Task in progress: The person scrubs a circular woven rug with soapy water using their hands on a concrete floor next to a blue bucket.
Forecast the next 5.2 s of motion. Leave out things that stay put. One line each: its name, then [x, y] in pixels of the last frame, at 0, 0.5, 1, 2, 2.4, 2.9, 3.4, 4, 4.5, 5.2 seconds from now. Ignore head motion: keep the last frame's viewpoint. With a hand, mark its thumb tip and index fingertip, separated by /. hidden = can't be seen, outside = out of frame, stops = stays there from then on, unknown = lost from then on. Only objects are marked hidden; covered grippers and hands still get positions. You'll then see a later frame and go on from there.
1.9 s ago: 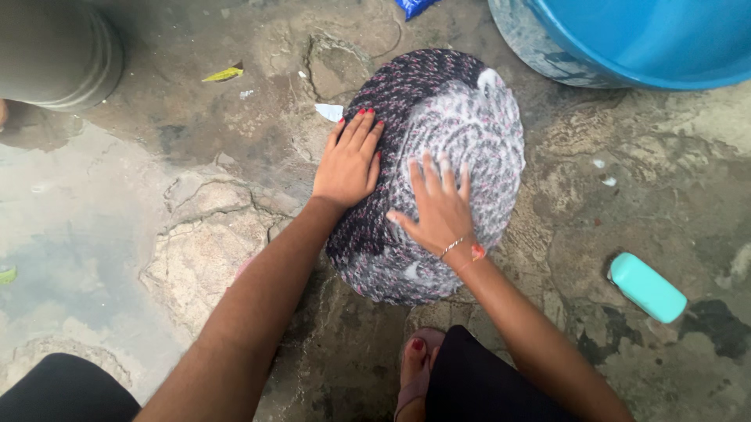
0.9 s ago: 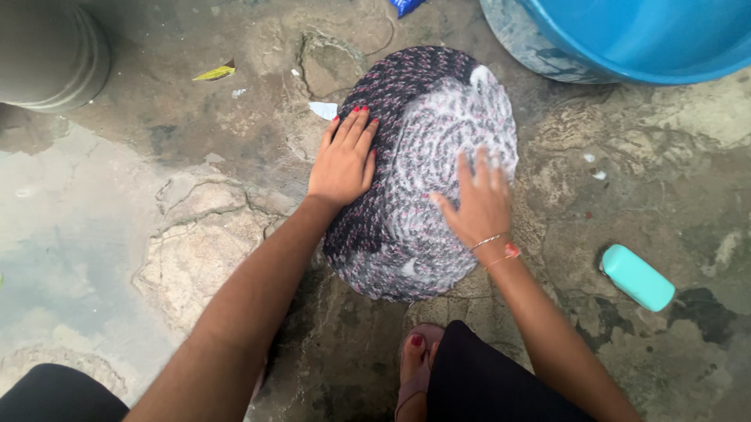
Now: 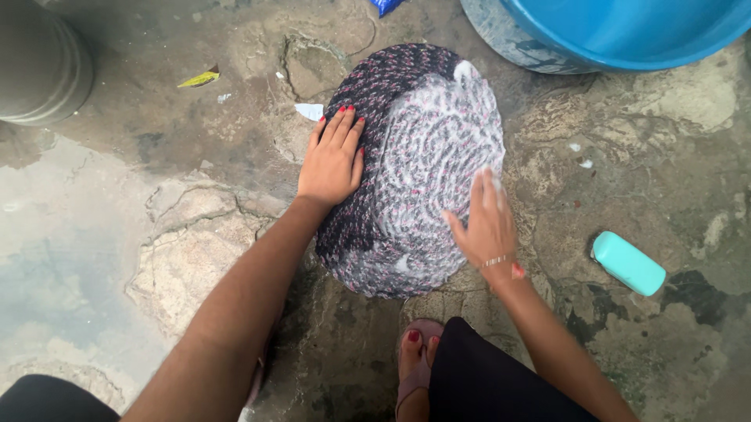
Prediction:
right hand: [444, 207]/[480, 169] [405, 247]/[443, 199] [419, 306]/[440, 256] [424, 241]/[449, 199] [431, 277]/[457, 233] [396, 265]/[420, 213] [436, 184]/[469, 149] [426, 226]/[448, 181] [419, 152]/[429, 100] [421, 211]/[455, 176]

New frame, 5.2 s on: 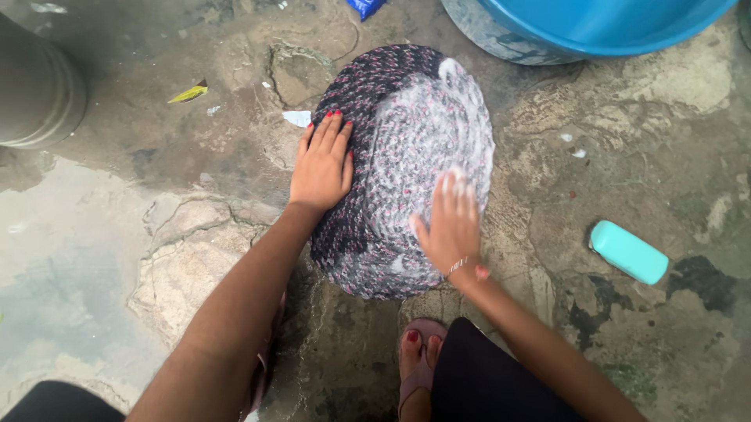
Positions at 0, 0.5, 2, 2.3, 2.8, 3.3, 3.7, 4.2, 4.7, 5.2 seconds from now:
right hand: [413, 211]/[444, 173] [376, 147]/[391, 98] [399, 96]/[404, 43] [440, 149]/[464, 103] [413, 198]/[457, 165] [406, 98]/[444, 58] [386, 242]/[389, 199] [400, 109]/[445, 72] [408, 241]/[395, 201] [395, 124]/[426, 80]

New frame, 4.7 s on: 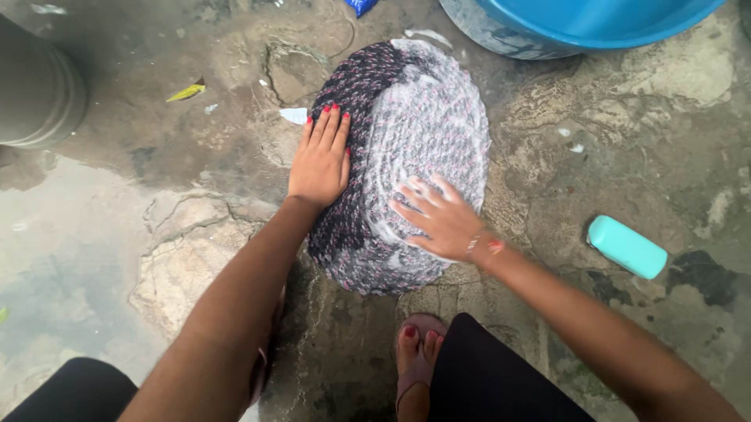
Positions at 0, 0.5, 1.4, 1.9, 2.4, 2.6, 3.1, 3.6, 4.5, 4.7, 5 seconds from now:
oval dark woven rug: [397, 166] [397, 166] [397, 166] [397, 166] [397, 166] [397, 166] [397, 166] [390, 172] [392, 160] [382, 165] [378, 166]
left hand: [346, 152]/[344, 114] [344, 153]/[342, 115] [343, 150]/[340, 112] [344, 149]/[341, 113] [342, 150]/[340, 113] [339, 150]/[333, 107] [349, 146]/[331, 109] [393, 85]/[367, 68] [326, 134]/[321, 134] [310, 172]/[305, 173] [394, 194]/[390, 133]
right hand: [404, 240]/[391, 200] [390, 123]/[421, 78] [419, 123]/[452, 79] [418, 183]/[442, 135] [417, 133]/[456, 101] [376, 84]/[398, 42] [419, 128]/[441, 82] [441, 199]/[470, 166] [461, 98]/[461, 92] [387, 95]/[389, 74] [436, 158]/[446, 114]

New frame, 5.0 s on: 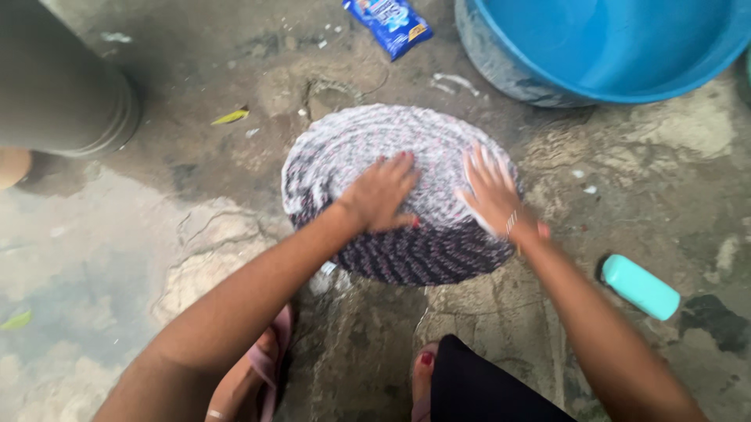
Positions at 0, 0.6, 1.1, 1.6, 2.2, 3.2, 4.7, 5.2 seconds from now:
oval dark woven rug: [404, 195] [402, 172] [405, 175] [415, 193] stops
left hand: [419, 222]/[417, 164] [447, 204]/[435, 155] [451, 196]/[433, 152] [421, 154]/[399, 118] [412, 158]/[396, 118] [513, 231]/[518, 185] [431, 190]/[435, 156] [497, 103]/[484, 73]
right hand: [457, 190]/[468, 151] [483, 152]/[494, 119] [458, 228]/[471, 199] [478, 160]/[501, 144] [465, 129]/[471, 105] [603, 180]/[542, 153] [468, 165]/[488, 131] [478, 163]/[495, 132]

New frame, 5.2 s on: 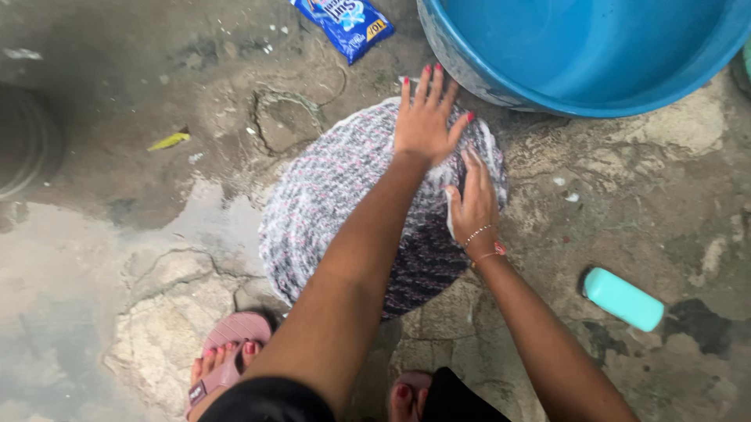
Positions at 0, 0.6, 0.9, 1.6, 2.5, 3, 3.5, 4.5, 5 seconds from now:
left hand: [467, 116]/[453, 81] [429, 233]/[436, 194] [429, 244]/[434, 201] [449, 145]/[441, 102] [371, 216]/[328, 187] [449, 138]/[427, 97] [489, 177]/[497, 137] [412, 139]/[394, 96] [408, 176]/[419, 139]
right hand: [448, 186]/[465, 151] [445, 188]/[462, 159] [449, 187]/[461, 161] [460, 183]/[462, 160] [455, 191]/[463, 165] [473, 187]/[507, 153] [493, 190]/[532, 155] [437, 177]/[458, 140] [442, 177]/[458, 143]

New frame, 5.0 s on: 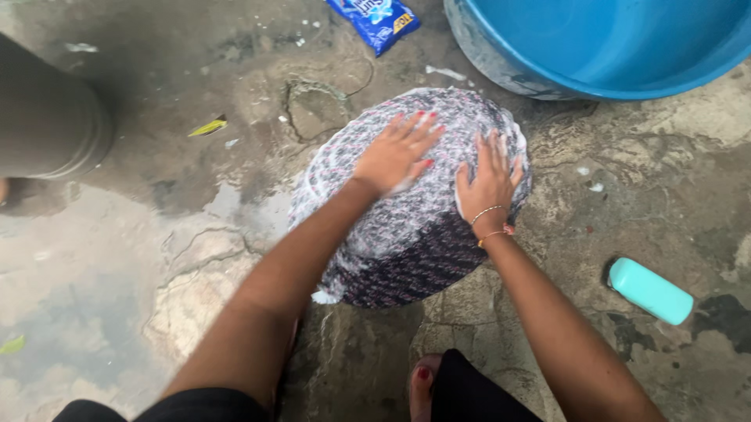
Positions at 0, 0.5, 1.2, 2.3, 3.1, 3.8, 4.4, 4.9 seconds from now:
left hand: [430, 162]/[442, 126] [342, 222]/[329, 182] [428, 149]/[438, 111] [366, 166]/[331, 139] [504, 126]/[500, 103] [399, 133]/[379, 97] [370, 168]/[327, 146] [489, 147]/[482, 113]
right hand: [464, 165]/[480, 131] [465, 168]/[481, 136] [467, 168]/[482, 136] [467, 169]/[481, 138] [474, 166]/[500, 139] [471, 163]/[484, 146] [467, 163]/[498, 145] [481, 160]/[491, 149]

